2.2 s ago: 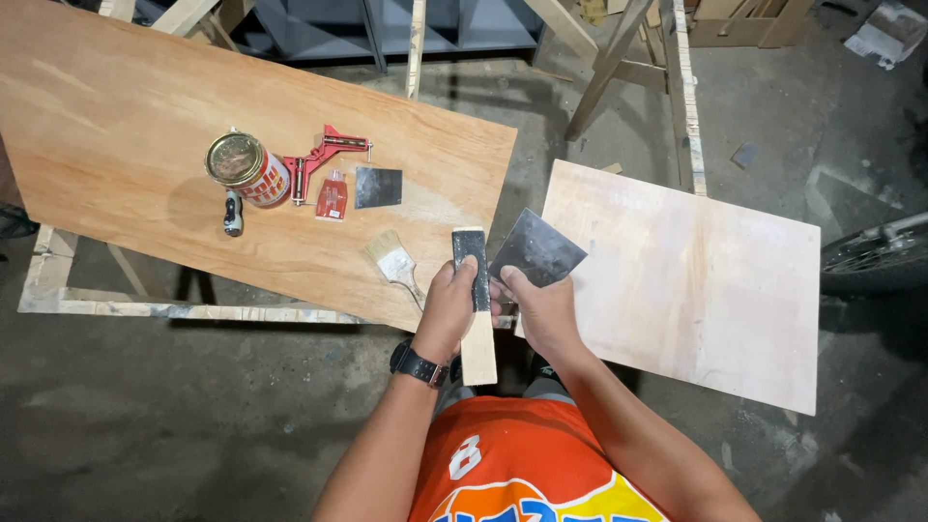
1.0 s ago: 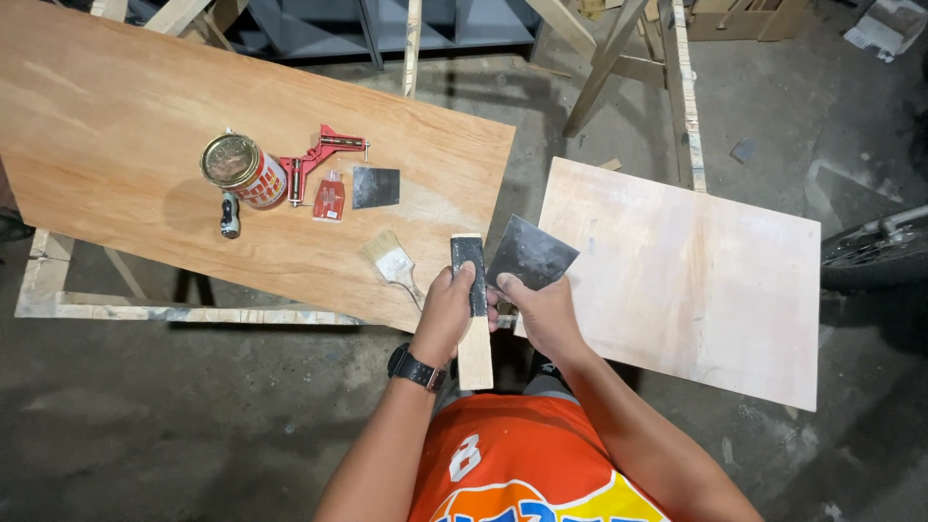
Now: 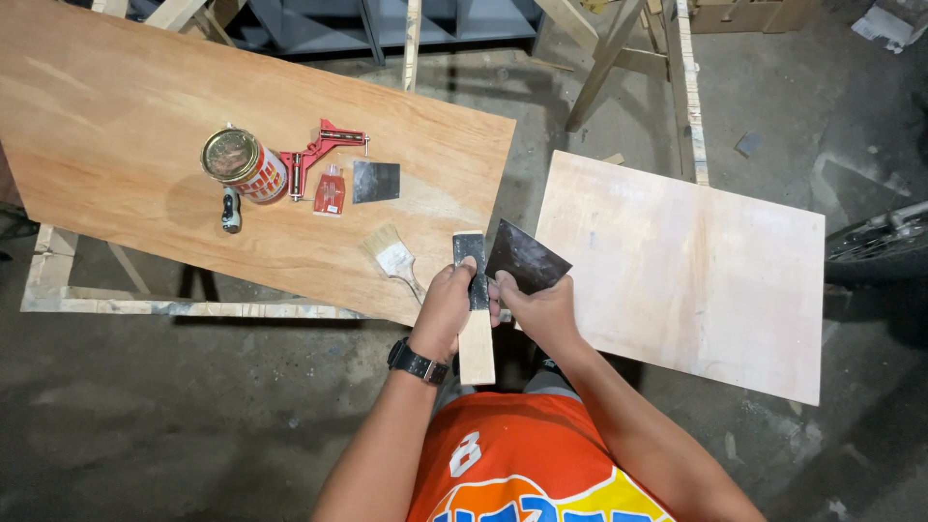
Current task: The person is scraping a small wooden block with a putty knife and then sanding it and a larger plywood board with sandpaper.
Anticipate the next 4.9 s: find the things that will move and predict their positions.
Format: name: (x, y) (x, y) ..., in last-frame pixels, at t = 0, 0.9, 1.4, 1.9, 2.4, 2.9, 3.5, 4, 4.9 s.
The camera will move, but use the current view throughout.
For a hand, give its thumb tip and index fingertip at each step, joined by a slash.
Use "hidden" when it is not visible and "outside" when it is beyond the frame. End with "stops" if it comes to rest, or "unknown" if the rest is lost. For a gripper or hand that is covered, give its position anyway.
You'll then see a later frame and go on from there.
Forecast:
right hand: (492, 273)/(484, 275) (490, 280)/(486, 276) (503, 284)/(500, 277) (493, 283)/(495, 273) (503, 279)/(505, 260) (502, 275)/(508, 258) (488, 278)/(494, 257) stops

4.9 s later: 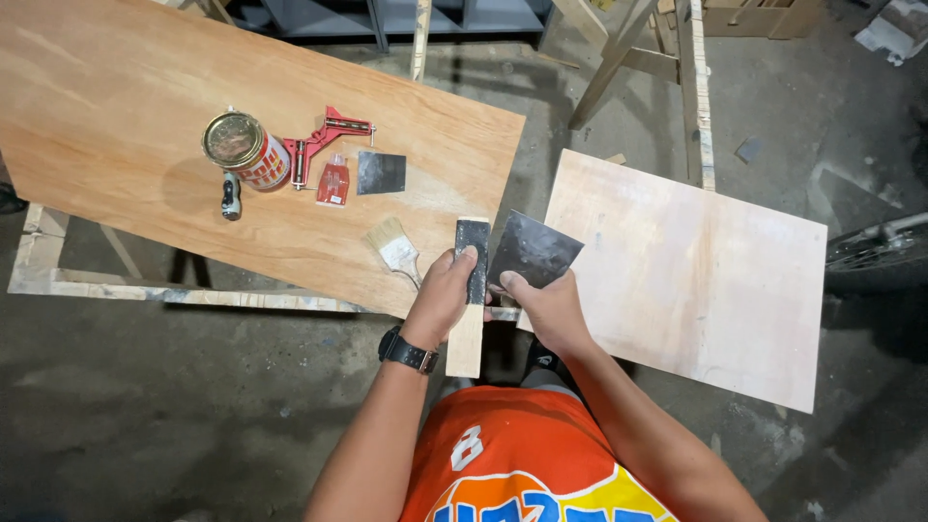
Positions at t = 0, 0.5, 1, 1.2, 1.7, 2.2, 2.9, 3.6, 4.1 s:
wooden block wrapped with black sandpaper: (468, 296) (471, 299) (472, 301) (472, 295) (472, 298) (470, 298) (389, 260) (424, 306) (466, 334)
dark metal putty knife blade: (534, 252) (532, 259) (530, 262) (534, 259) (534, 266) (531, 264) (521, 269) (521, 266) (536, 244)
left hand: (473, 247)/(484, 265) (475, 251)/(486, 269) (479, 251)/(490, 270) (474, 242)/(487, 261) (474, 245)/(487, 264) (475, 244)/(486, 266) (395, 249)/(389, 246) (438, 275)/(433, 273) (470, 299)/(485, 291)
right hand: (505, 271)/(509, 257) (506, 281)/(511, 266) (503, 281)/(505, 260) (504, 279)/(511, 256) (505, 284)/(508, 264) (499, 283)/(502, 265) (494, 284)/(502, 268) (498, 286)/(507, 280) (504, 269)/(504, 265)

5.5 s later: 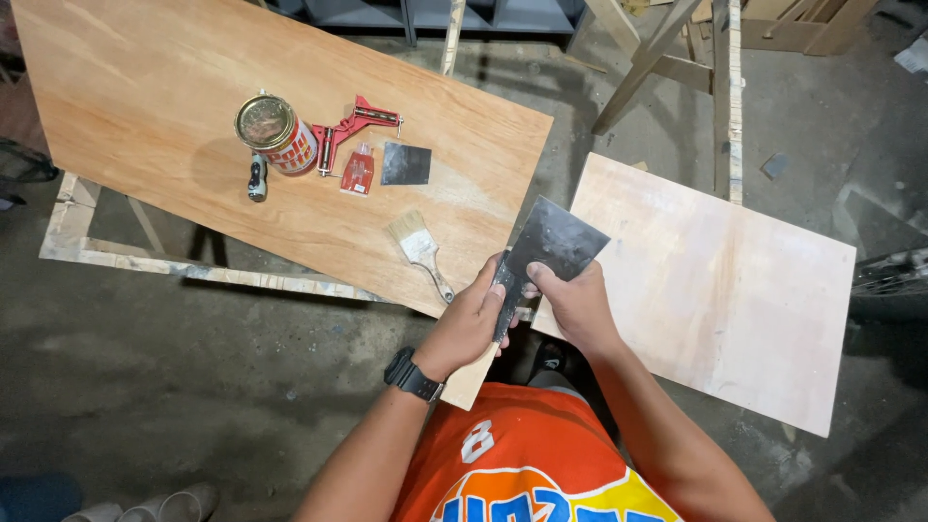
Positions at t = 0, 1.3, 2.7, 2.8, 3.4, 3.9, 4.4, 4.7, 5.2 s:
wooden block wrapped with black sandpaper: (486, 328) (488, 330) (490, 329) (488, 331) (490, 322) (499, 312) stops
left hand: (496, 286)/(505, 252) (496, 288)/(506, 255) (499, 286)/(509, 253) (498, 287)/(507, 254) (501, 315)/(498, 269) (508, 302)/(499, 249) stops
right hand: (527, 262)/(530, 257) (527, 269)/(530, 261) (533, 267)/(530, 263) (529, 269)/(524, 263) (530, 268)/(526, 269) (532, 268)/(532, 277) (534, 272)/(538, 282) (537, 268)/(559, 277) (531, 271)/(538, 279)

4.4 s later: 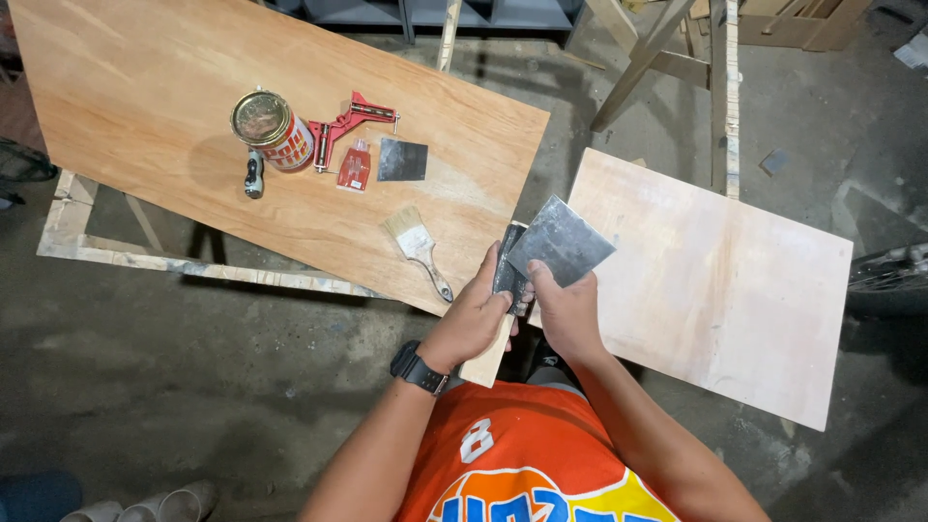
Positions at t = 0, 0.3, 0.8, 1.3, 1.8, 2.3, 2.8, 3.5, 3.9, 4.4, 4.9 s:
wooden block wrapped with black sandpaper: (497, 304) (500, 308) (499, 310) (502, 311) (503, 315) (503, 315) (495, 312) (499, 258) (459, 233) (482, 247) (493, 251)
dark metal putty knife blade: (561, 245) (561, 246) (555, 247) (569, 246) (566, 252) (565, 251) (573, 241) (586, 240) (543, 257) (561, 240) (567, 242)
left hand: (505, 294)/(500, 242) (505, 296)/(498, 243) (508, 300)/(500, 248) (508, 300)/(502, 246) (511, 305)/(504, 251) (511, 307)/(504, 252) (507, 302)/(506, 249) (442, 277)/(494, 266) (471, 244)/(467, 217) (478, 254)/(492, 245) (489, 258)/(504, 250)
right hand: (533, 266)/(537, 276) (535, 262)/(558, 272) (530, 265)/(537, 274) (541, 264)/(540, 265) (538, 270)/(536, 269) (542, 274)/(537, 270) (543, 262)/(543, 252) (558, 247)/(557, 230) (519, 261)/(516, 247) (528, 251)/(534, 238) (531, 262)/(540, 250)

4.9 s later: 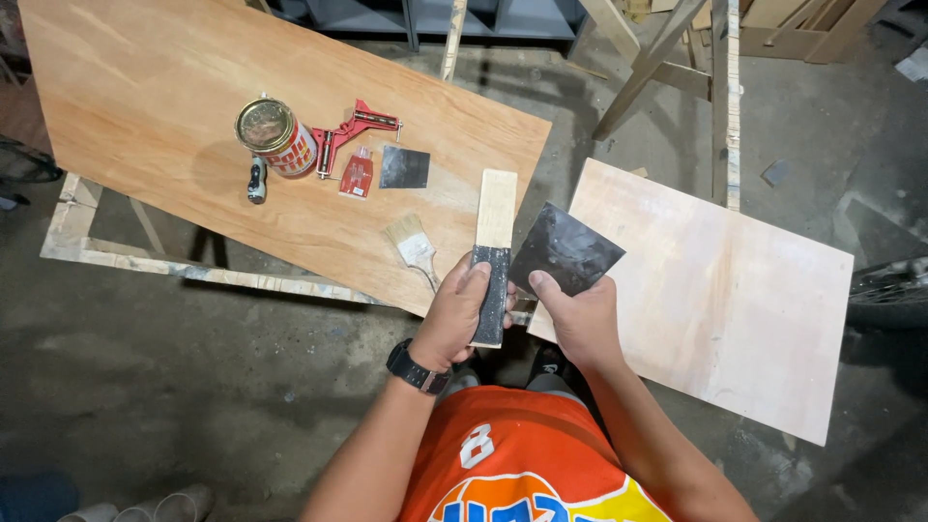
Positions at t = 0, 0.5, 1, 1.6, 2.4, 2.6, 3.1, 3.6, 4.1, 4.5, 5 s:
wooden block wrapped with black sandpaper: (492, 260) (493, 263) (488, 266) (492, 267) (497, 268) (496, 267) (498, 266) (507, 263) (508, 263) (511, 265) (509, 272)
dark metal putty knife blade: (566, 252) (563, 257) (556, 259) (562, 264) (562, 263) (562, 258) (562, 260) (584, 249) (582, 248) (584, 251) (585, 256)
left hand: (487, 267)/(503, 259) (487, 271)/(502, 267) (481, 273)/(498, 265) (484, 273)/(502, 268) (488, 274)/(505, 269) (487, 272)/(505, 268) (489, 270)/(506, 267) (501, 268)/(516, 267) (501, 269)/(518, 265) (503, 274)/(519, 272) (503, 277)/(520, 274)
right hand: (530, 272)/(539, 259) (511, 278)/(519, 267) (518, 276)/(520, 266) (510, 278)/(516, 263) (515, 277)/(519, 263) (510, 275)/(513, 262) (531, 279)/(534, 263) (539, 263)/(548, 248) (546, 266)/(558, 250) (548, 265)/(558, 248) (552, 269)/(561, 255)

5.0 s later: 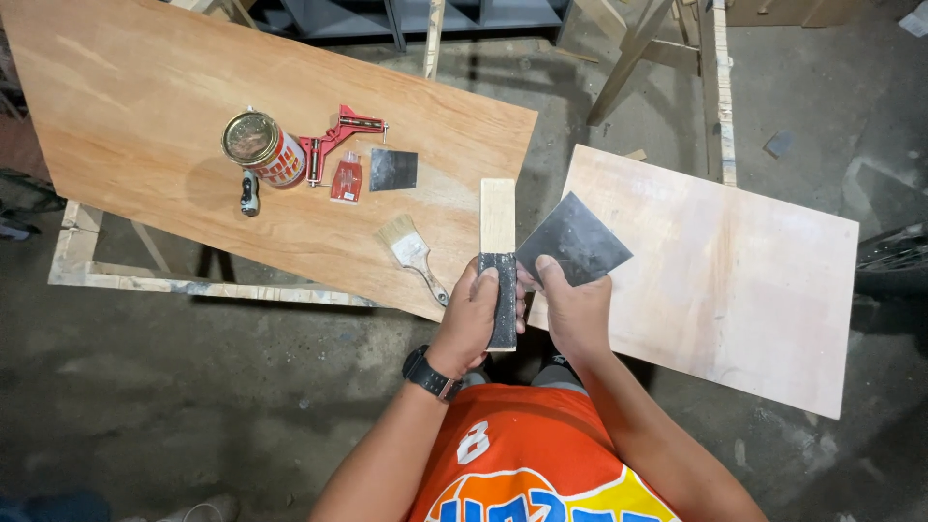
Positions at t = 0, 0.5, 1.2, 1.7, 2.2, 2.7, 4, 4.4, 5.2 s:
dark metal putty knife blade: (573, 244) (567, 249) (563, 244) (568, 244) (560, 249) (561, 247) (549, 242) (552, 243) (549, 253)
left hand: (491, 271)/(509, 267) (489, 278)/(506, 274) (484, 274)/(501, 268) (484, 271)/(501, 268) (487, 279)/(504, 276) (487, 275)/(505, 271) (479, 272)/(496, 265) (483, 279)/(502, 275) (483, 283)/(500, 285)
right hand: (540, 259)/(549, 245) (531, 262)/(541, 246) (520, 261)/(538, 249) (537, 266)/(549, 257) (531, 262)/(544, 250) (522, 265)/(533, 251) (504, 257)/(515, 253) (520, 261)/(525, 254) (518, 267)/(518, 262)

